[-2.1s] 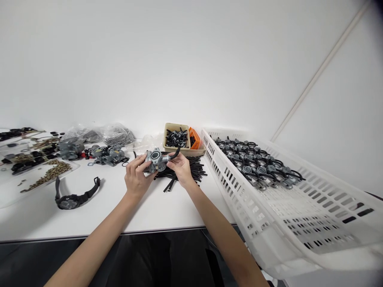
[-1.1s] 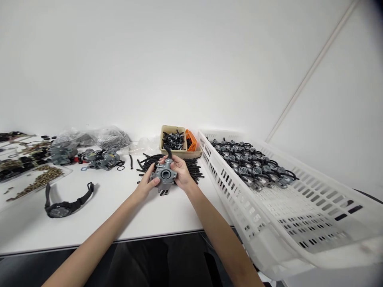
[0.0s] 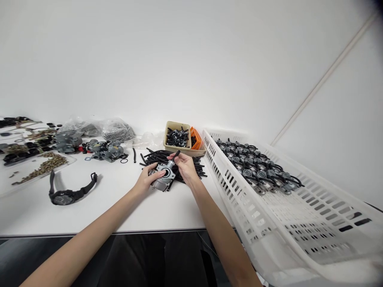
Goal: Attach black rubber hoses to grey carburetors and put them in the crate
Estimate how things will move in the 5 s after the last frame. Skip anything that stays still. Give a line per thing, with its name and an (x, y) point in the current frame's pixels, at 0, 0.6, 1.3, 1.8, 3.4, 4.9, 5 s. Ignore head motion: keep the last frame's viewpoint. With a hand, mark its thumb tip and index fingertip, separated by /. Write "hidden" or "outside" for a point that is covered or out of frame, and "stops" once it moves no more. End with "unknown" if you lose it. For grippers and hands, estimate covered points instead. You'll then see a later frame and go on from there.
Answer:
grey carburetor: (164, 176) (157, 164) (150, 158) (147, 155) (144, 156) stops
long black rubber hose: hidden hidden (181, 164) (191, 147) (204, 148) (188, 161) (185, 161)
left hand: (165, 171)/(165, 168) (157, 161)/(158, 160) (134, 151)/(147, 152) (137, 152)/(147, 150) (142, 155)/(122, 149) stops
right hand: (174, 157)/(171, 155) (186, 150)/(182, 148) (193, 165)/(183, 162) (198, 152)/(194, 146) (197, 147)/(190, 151) (162, 162)/(163, 164) (162, 163)/(162, 164)

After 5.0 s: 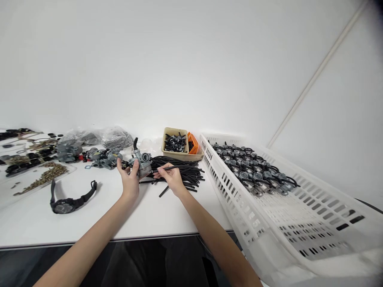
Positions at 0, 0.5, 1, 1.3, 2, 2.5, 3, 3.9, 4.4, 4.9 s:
grey carburetor: (141, 163) (143, 163) (143, 164) (141, 163) (140, 165) (138, 165) (139, 165) (142, 166) (144, 167) (150, 170)
long black rubber hose: (181, 166) (187, 166) (188, 169) (183, 170) (181, 193) (178, 204) (176, 201) (179, 199) (169, 160) (162, 158)
left hand: (137, 160)/(120, 157) (139, 161)/(121, 156) (142, 161)/(125, 156) (139, 159)/(129, 155) (125, 161)/(134, 157) (126, 164)/(129, 158) (128, 164)/(129, 158) unknown
right hand: (158, 169)/(159, 170) (158, 171)/(159, 172) (156, 171)/(159, 172) (154, 169)/(157, 174) (153, 170)/(153, 184) (153, 168)/(151, 183) (152, 168)/(154, 182) (152, 168)/(153, 181) (164, 163)/(164, 163) (158, 168)/(164, 159)

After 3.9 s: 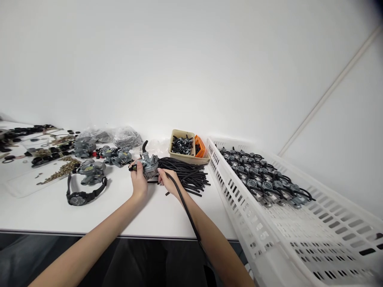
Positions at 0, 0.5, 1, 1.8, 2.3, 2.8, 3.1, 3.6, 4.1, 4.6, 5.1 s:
grey carburetor: (150, 167) (151, 167) (157, 171) (158, 175) (160, 179) (162, 174) (147, 165) (147, 165) (149, 167) (155, 167) (156, 170)
long black rubber hose: (184, 203) (176, 162) (169, 160) (150, 156) (143, 170) (149, 183) (155, 170) (157, 171) (158, 172) (157, 173) (155, 175)
right hand: (159, 169)/(159, 181) (172, 165)/(171, 165) (165, 169)/(171, 161) (167, 175)/(166, 164) (166, 185)/(161, 162) (169, 174)/(169, 156) (169, 166)/(168, 167) (164, 172)/(157, 170) (163, 172)/(158, 171) (157, 173)/(163, 158) (170, 165)/(168, 156)

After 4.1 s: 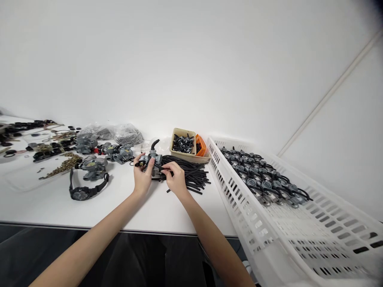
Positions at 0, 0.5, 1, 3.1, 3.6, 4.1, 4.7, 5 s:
grey carburetor: (151, 164) (157, 165) (158, 167) outside (267, 204) (266, 207) (263, 205) (263, 206)
long black rubber hose: (160, 169) (159, 170) (158, 172) outside hidden hidden hidden hidden
left hand: (154, 160)/(146, 154) (160, 162)/(153, 155) (153, 158)/(160, 159) unknown
right hand: (165, 170)/(160, 168) (159, 171)/(165, 156) (172, 163)/(170, 154) outside (267, 220)/(257, 195) (267, 225)/(254, 202) (262, 220)/(252, 198) (263, 222)/(250, 198)

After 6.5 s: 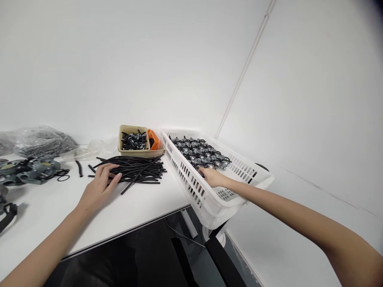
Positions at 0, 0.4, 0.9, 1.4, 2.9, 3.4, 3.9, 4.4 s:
grey carburetor: (2, 196) (2, 196) (2, 196) (2, 196) (2, 196) outside outside (28, 173)
left hand: (120, 175)/(120, 167) (120, 175)/(120, 167) (120, 175)/(121, 168) (120, 176)/(121, 168) (117, 175)/(119, 170) outside outside (27, 165)/(6, 171)
right hand: (201, 184)/(197, 176) (201, 184)/(196, 174) (203, 184)/(198, 175) (202, 184)/(198, 174) (194, 240)/(183, 244) (157, 191)/(154, 189) stops

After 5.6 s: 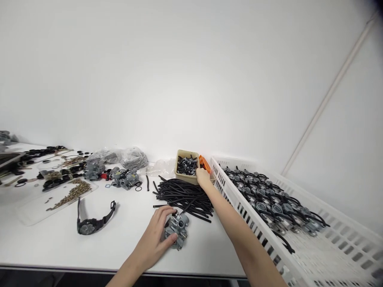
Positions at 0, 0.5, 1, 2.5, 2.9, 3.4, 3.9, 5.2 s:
grey carburetor: (177, 229) (176, 226) (176, 229) (176, 229) (176, 229) (177, 226) (176, 199) (169, 199)
short black rubber hose: hidden (197, 176) (194, 182) (193, 181) (191, 183) (188, 188) (192, 183) (186, 191)
black wristwatch: (87, 228) (87, 228) (87, 228) (115, 221) (112, 206) (117, 209) stops
left hand: (175, 234)/(177, 214) (179, 243)/(176, 208) (111, 234)/(112, 217) (99, 238)/(101, 232) (103, 212)/(105, 202) (182, 247)/(184, 212) (185, 206)/(174, 190) (179, 206)/(166, 191)
right hand: (191, 168)/(194, 164) (203, 171)/(199, 175) (202, 177)/(198, 179) (192, 182)/(195, 178) (191, 184)/(191, 177) (186, 189)/(186, 187) (191, 185)/(190, 182) (181, 193)/(180, 191)

